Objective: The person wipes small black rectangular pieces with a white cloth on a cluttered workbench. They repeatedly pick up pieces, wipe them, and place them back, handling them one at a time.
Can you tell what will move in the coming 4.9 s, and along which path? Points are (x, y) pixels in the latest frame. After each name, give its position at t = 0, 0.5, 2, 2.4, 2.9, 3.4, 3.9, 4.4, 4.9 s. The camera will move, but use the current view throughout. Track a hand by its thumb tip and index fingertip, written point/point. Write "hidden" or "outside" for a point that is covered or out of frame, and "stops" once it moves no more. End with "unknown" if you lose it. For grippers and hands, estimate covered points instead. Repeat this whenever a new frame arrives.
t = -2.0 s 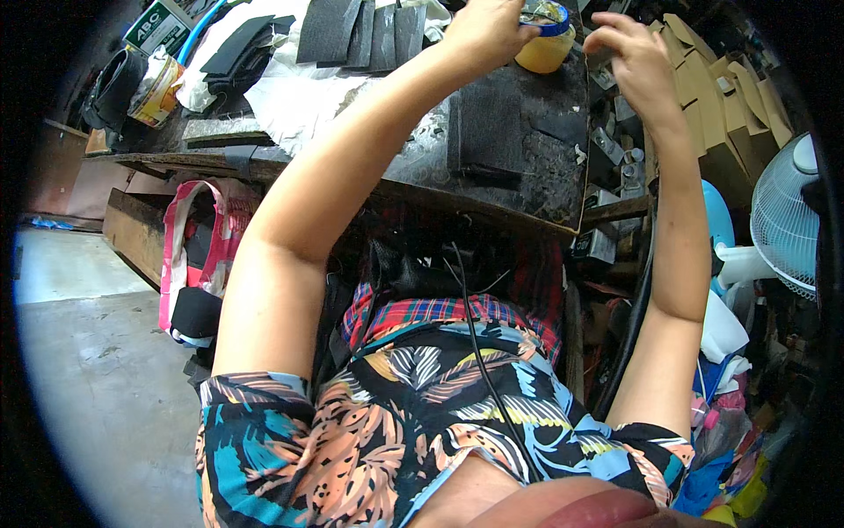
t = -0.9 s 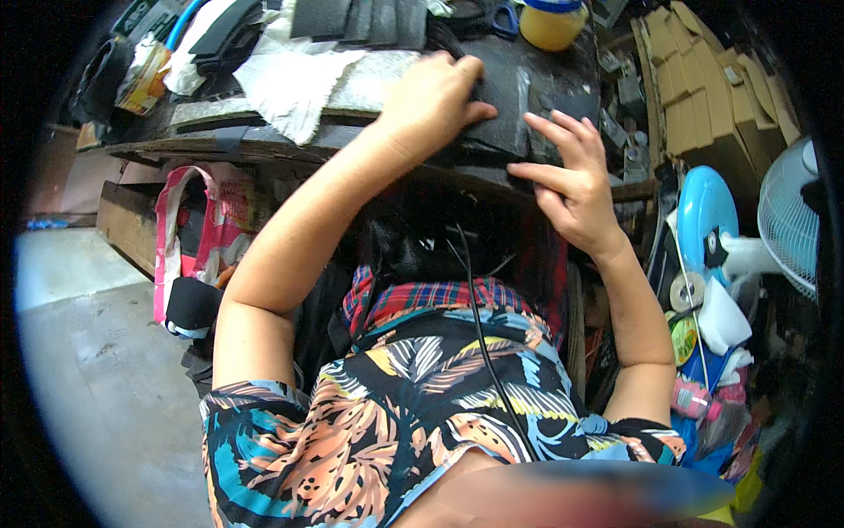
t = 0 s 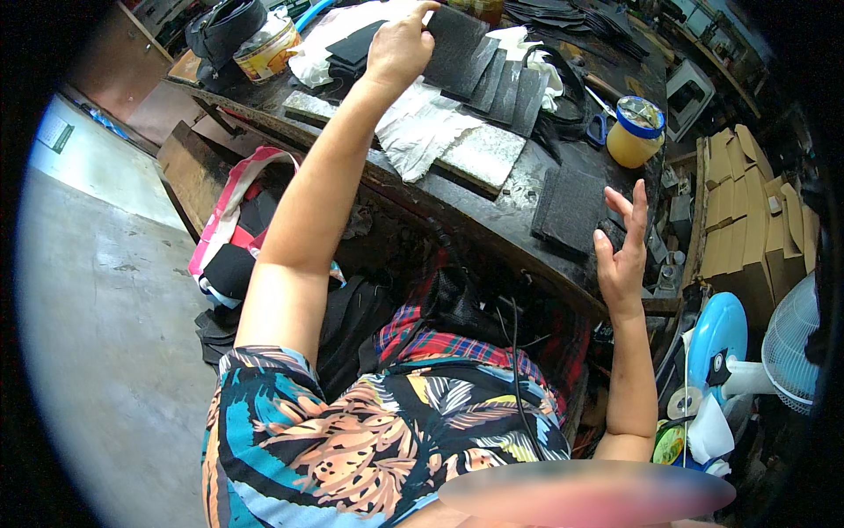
yellow glue jar with blue rim: (636, 133) (636, 133) (636, 133) (636, 133) (636, 133) (635, 134) (639, 141) (638, 154) (638, 154)
black rectangular piece: (451, 48) (442, 65) (442, 65) (442, 65) hidden hidden hidden hidden hidden
black rectangular piece: (574, 209) (573, 211) (573, 210) (558, 139) (491, 98) (425, 69) stops
left hand: (424, 34)/(416, 15) (572, 202)/(583, 181) (564, 207)/(577, 188) (540, 121)/(563, 101) (475, 40)/(480, 15) (649, 121)/(642, 90) (655, 128)/(654, 100) (556, 212)/(569, 185) (544, 182)/(560, 154)
right hand: (602, 234)/(641, 180) (623, 220)/(612, 178) (633, 213)/(621, 192) (615, 222)/(636, 174) (621, 214)/(639, 172) (652, 157)/(667, 125) (641, 168)/(665, 140) (654, 199)/(612, 184) (594, 216)/(621, 170)

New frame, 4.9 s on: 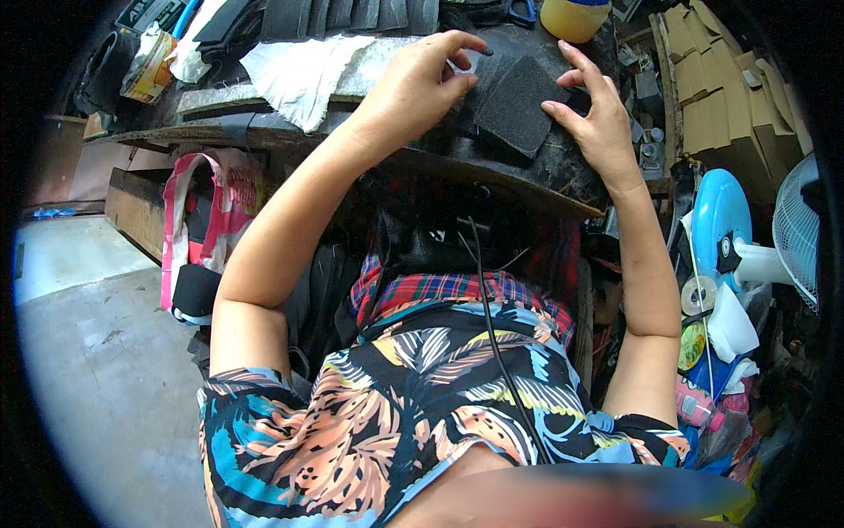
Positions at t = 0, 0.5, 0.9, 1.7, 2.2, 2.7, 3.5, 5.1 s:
black rectangular piece: (522, 106) (524, 115) (570, 88) (517, 100) (536, 103) (536, 108) (531, 114) (524, 112)
left hand: (471, 79)/(481, 44) (493, 121)/(490, 83) (471, 87)/(472, 64) (492, 84)/(518, 43) (493, 58)/(494, 7) (504, 103)/(508, 79) (513, 118)/(536, 87) (516, 129)/(531, 92)
right hand: (545, 103)/(562, 45) (555, 110)/(570, 41) (619, 74)/(623, 20) (559, 111)/(565, 44) (563, 89)/(600, 36) (563, 130)/(591, 62) (604, 130)/(597, 93) (537, 182)/(558, 150)

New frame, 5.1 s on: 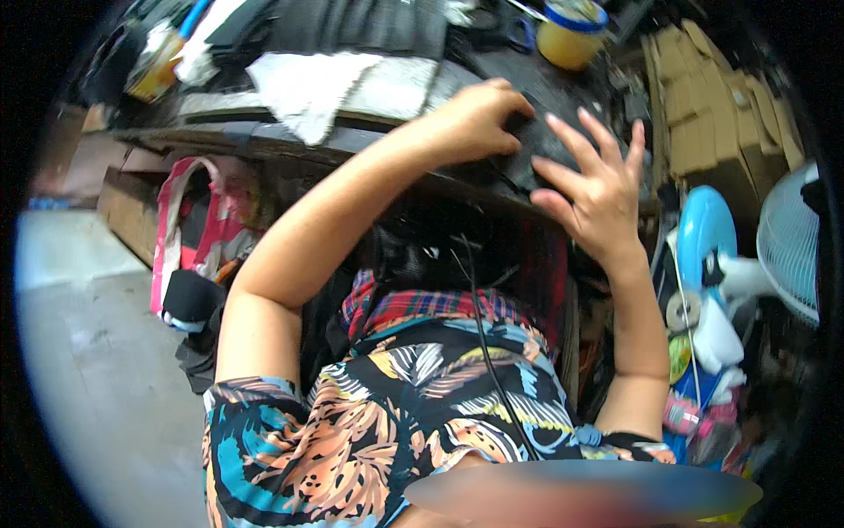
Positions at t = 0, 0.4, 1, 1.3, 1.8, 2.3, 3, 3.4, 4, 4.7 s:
black rectangular piece: (521, 129) (508, 65) (281, 15) stops
black rectangular piece: hidden (537, 143) (537, 143) (537, 143) (537, 143) (547, 165) (511, 123) (507, 127) (505, 136) outside
left hand: (513, 146)/(529, 110) (481, 71)/(507, 34) outside (591, 35)/outside (596, 6)/outside (532, 135)/(568, 101) (496, 118)/(498, 88) (497, 125)/(491, 91) (494, 117)/(498, 79) outside
right hand: (533, 199)/(553, 168) (558, 164)/(580, 119) (622, 133)/(632, 95) (619, 68)/(626, 35) (584, 46)/(602, 19) (633, 129)/(645, 78) (554, 146)/(543, 107) (547, 139)/(538, 100) (499, 219)/(494, 180) (611, 88)/(615, 55)

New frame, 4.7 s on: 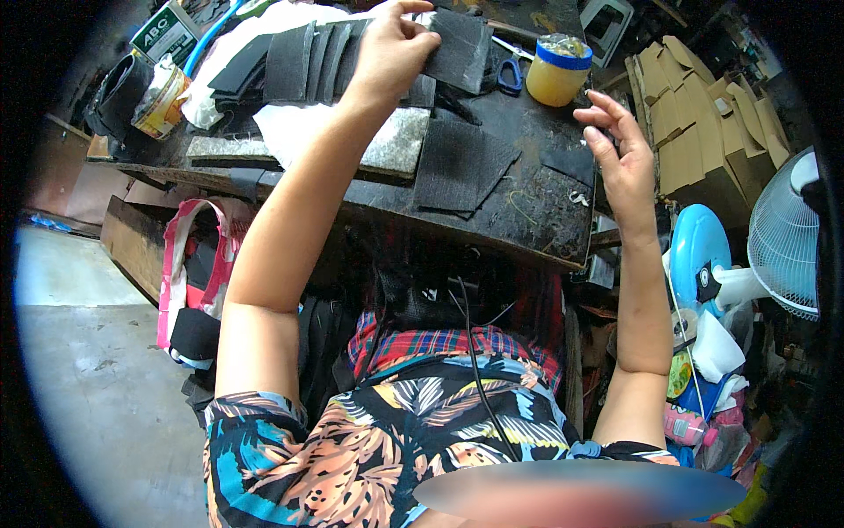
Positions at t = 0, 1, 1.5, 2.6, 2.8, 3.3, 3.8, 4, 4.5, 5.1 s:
yellow glue jar with blue rim: (558, 71) (556, 73) (557, 74) (549, 96) stops
black rectangular piece: (456, 51) (526, 131) stops
black rectangular piece: (448, 165) (448, 165) (448, 165) (472, 174) (489, 185) (487, 208) (520, 178) (516, 207) (530, 196) (519, 212)
left hand: (443, 42)/(437, 19) (569, 49)/(543, 22) (561, 53)/(549, 26) (442, 186)/(443, 173) (448, 232)/(459, 222) (432, 200)/(446, 197) (474, 206)/(463, 162) (485, 232)/(490, 201) (514, 209)/(514, 166) (508, 186)/(525, 176)
right hand: (587, 128)/(589, 95) (587, 70)/(570, 62) (615, 89)/(594, 72) (531, 165)/(540, 114) (541, 176)/(556, 126) (520, 185)/(529, 115) (538, 194)/(582, 130) (544, 195)/(589, 133) (550, 230)/(587, 164) (597, 214)/(557, 174)

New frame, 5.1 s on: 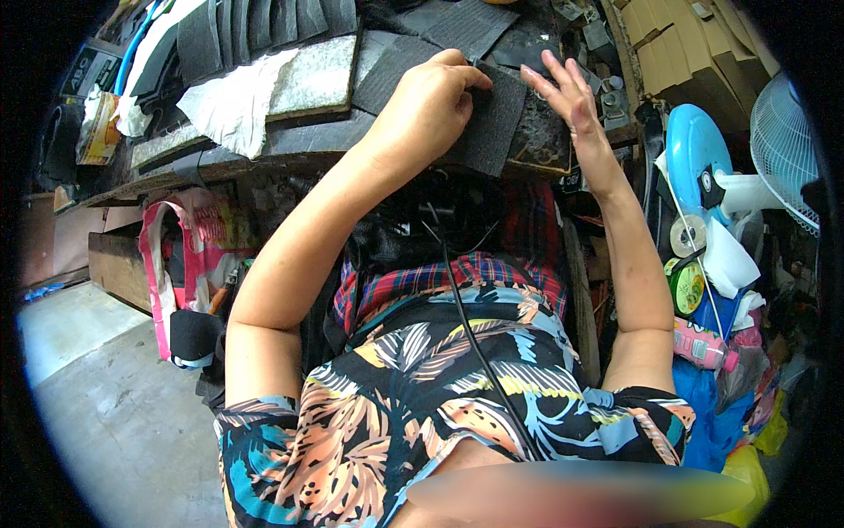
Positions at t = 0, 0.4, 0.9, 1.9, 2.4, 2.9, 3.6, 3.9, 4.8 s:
black rectangular piece: (484, 121) (485, 121) (432, 29) (424, 13) stops
black rectangular piece: (389, 75) (389, 75) (389, 75) (389, 75) (389, 75) (412, 89) (419, 113) (421, 115) (404, 118)
left hand: (466, 95)/(484, 82) (465, 96)/(483, 82) (409, 19)/outside outside outside (414, 95)/(406, 59) (426, 110)/(380, 43) (427, 116)/(423, 55) (408, 115)/(410, 69)
right hand: (577, 111)/(523, 74) (538, 188)/(510, 128) (596, 164)/(571, 122) outside outside (518, 65)/(485, 9) (473, 81)/(493, 2) (474, 86)/(485, 5) (464, 163)/(449, 129)

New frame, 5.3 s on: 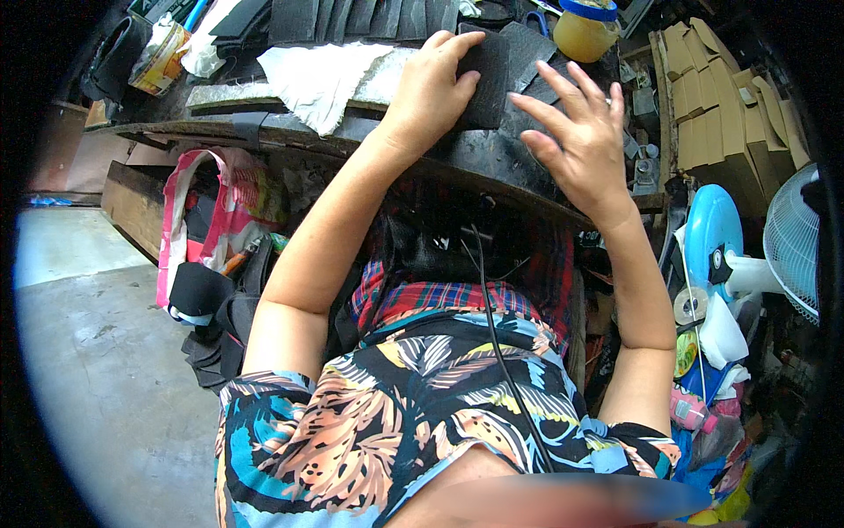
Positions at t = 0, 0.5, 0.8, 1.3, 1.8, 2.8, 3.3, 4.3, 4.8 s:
white cloth: (318, 83) (318, 83) (318, 83) (318, 83) (318, 83) (353, 73) (344, 97) (411, 93) (404, 99)
black rectangular piece: (481, 77) (495, 27) (508, 41) (475, 31) stops
left hand: (477, 73)/(483, 32) (485, 38)/outside (493, 47)/(509, 7) (499, 54)/(506, 31) (507, 54)/(512, 36) (352, 83)/(346, 69) (390, 80)/(384, 54) (411, 38)/outside (428, 39)/(425, 16)
right hand: (518, 139)/(519, 99) (527, 149)/(537, 132) (601, 42)/outside (593, 42)/outside (582, 30)/outside (429, 91)/(394, 45) (429, 74)/(402, 28) (470, 36)/outside outside

